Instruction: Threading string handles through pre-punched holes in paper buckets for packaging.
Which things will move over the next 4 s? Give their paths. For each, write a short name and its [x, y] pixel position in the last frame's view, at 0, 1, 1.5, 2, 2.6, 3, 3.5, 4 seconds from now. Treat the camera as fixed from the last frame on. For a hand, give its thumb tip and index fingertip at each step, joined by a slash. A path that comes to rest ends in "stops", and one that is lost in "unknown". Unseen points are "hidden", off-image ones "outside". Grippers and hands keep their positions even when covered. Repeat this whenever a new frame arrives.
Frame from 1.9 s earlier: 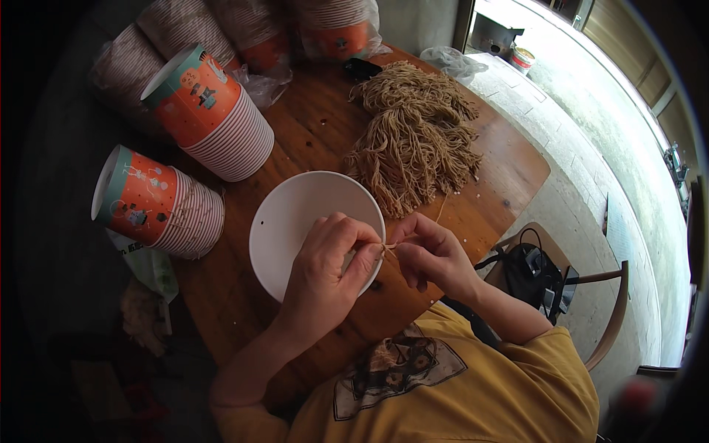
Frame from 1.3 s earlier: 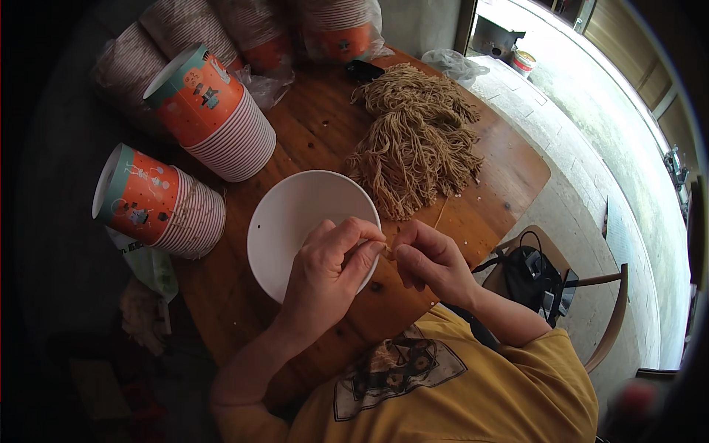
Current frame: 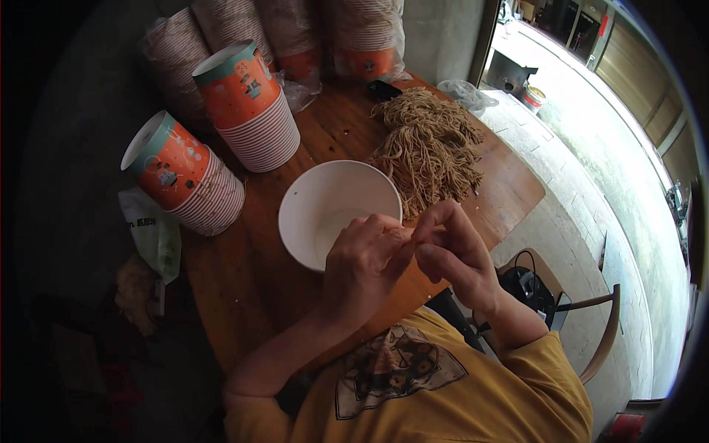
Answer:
orange paper bucket with white interior: [339, 217] [353, 215] [342, 213] [334, 216] [329, 213] [330, 213] [334, 211] [324, 203]
piece of tan twine: [413, 239] [426, 234] [413, 241] [410, 249] [390, 231] [374, 248] [371, 247] [355, 217]
left hand: [406, 248]/[413, 232] [414, 245]/[418, 233] [381, 261]/[388, 233] [384, 260]/[383, 236] [362, 267]/[360, 242] [365, 265]/[366, 248] [365, 266]/[368, 247] [278, 240]/[286, 235]
right hand: [424, 248]/[423, 230] [442, 234]/[440, 219] [447, 233]/[441, 221] [448, 249]/[446, 233] [432, 207]/[419, 191] [384, 261]/[381, 248] [379, 258]/[382, 253] [473, 182]/[456, 188]

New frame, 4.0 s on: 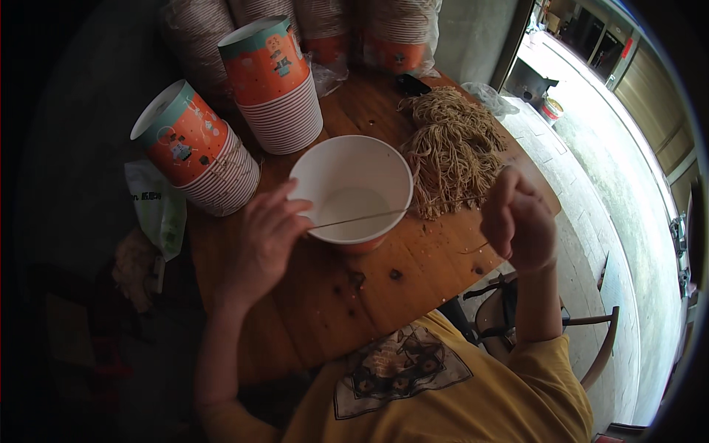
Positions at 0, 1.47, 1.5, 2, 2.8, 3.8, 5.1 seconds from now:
orange paper bucket with white interior: [350, 194] [309, 194] [310, 194] [312, 195] [316, 195] [318, 197] [301, 212]
piece of tan twine: [388, 214] [327, 185] [327, 185] [328, 186] [329, 186] [330, 190] [358, 198]
left hand: [297, 228]/[306, 224] [293, 233]/[322, 189] [292, 234]/[321, 189] [300, 241]/[330, 191] [301, 243]/[331, 193] [312, 246]/[340, 198] [354, 182]/[354, 185]
right hand: [510, 193]/[493, 197] [361, 218]/[362, 211] [360, 217]/[361, 210] [357, 215]/[360, 209] [359, 214]/[360, 209] [358, 220]/[359, 214] [386, 204]/[375, 187]

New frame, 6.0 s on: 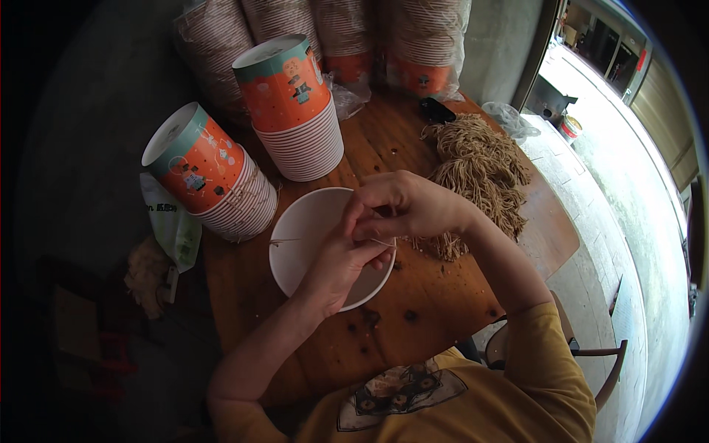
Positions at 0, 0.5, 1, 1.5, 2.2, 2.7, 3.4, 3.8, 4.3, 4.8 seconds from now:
orange paper bucket with white interior: [330, 247] [333, 247] [337, 245] [346, 245] [345, 243] [345, 244] [348, 238] stops
piece of tan twine: [379, 241] [376, 204] [390, 214] [392, 224] [377, 241] [341, 232] [339, 229] [342, 229] [341, 225] [335, 228]
left hand: [387, 232]/[389, 230] [390, 229]/[395, 232] [390, 235]/[394, 231] [403, 245]/[396, 217] [398, 246]/[395, 217] [398, 243]/[400, 212] [396, 245]/[395, 232] stops
right hand: [364, 233]/[354, 230] [393, 221]/[394, 209] [408, 250]/[411, 241] [414, 230]/[413, 225] [414, 246]/[415, 234] [411, 246]/[418, 234] [414, 248]/[419, 238] [415, 248]/[420, 238] [414, 242]/[418, 236] [413, 242]/[415, 238]

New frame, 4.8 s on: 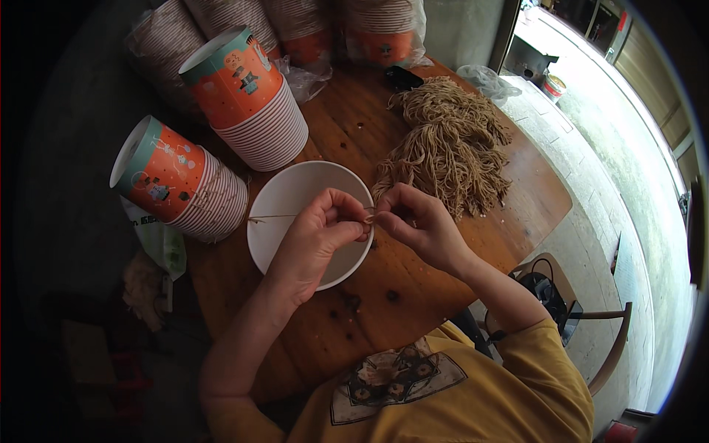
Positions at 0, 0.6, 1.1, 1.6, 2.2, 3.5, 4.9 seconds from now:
left hand: [362, 223]/[357, 210] [361, 218]/[354, 205] [358, 208]/[354, 203] [357, 209]/[354, 204] [353, 209]/[349, 202] [358, 206]/[350, 201] [369, 216]/[365, 208]

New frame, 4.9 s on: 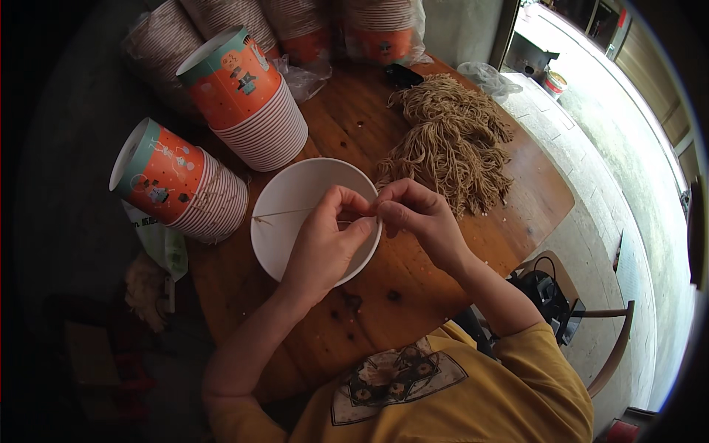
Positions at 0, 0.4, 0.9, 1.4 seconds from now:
left hand: [369, 216]/[365, 207] [369, 221]/[370, 214] [364, 223]/[364, 221] [359, 225]/[358, 223]
right hand: [384, 206]/[380, 204] [387, 205]/[379, 205] [380, 218]/[376, 215] [379, 224]/[375, 217]

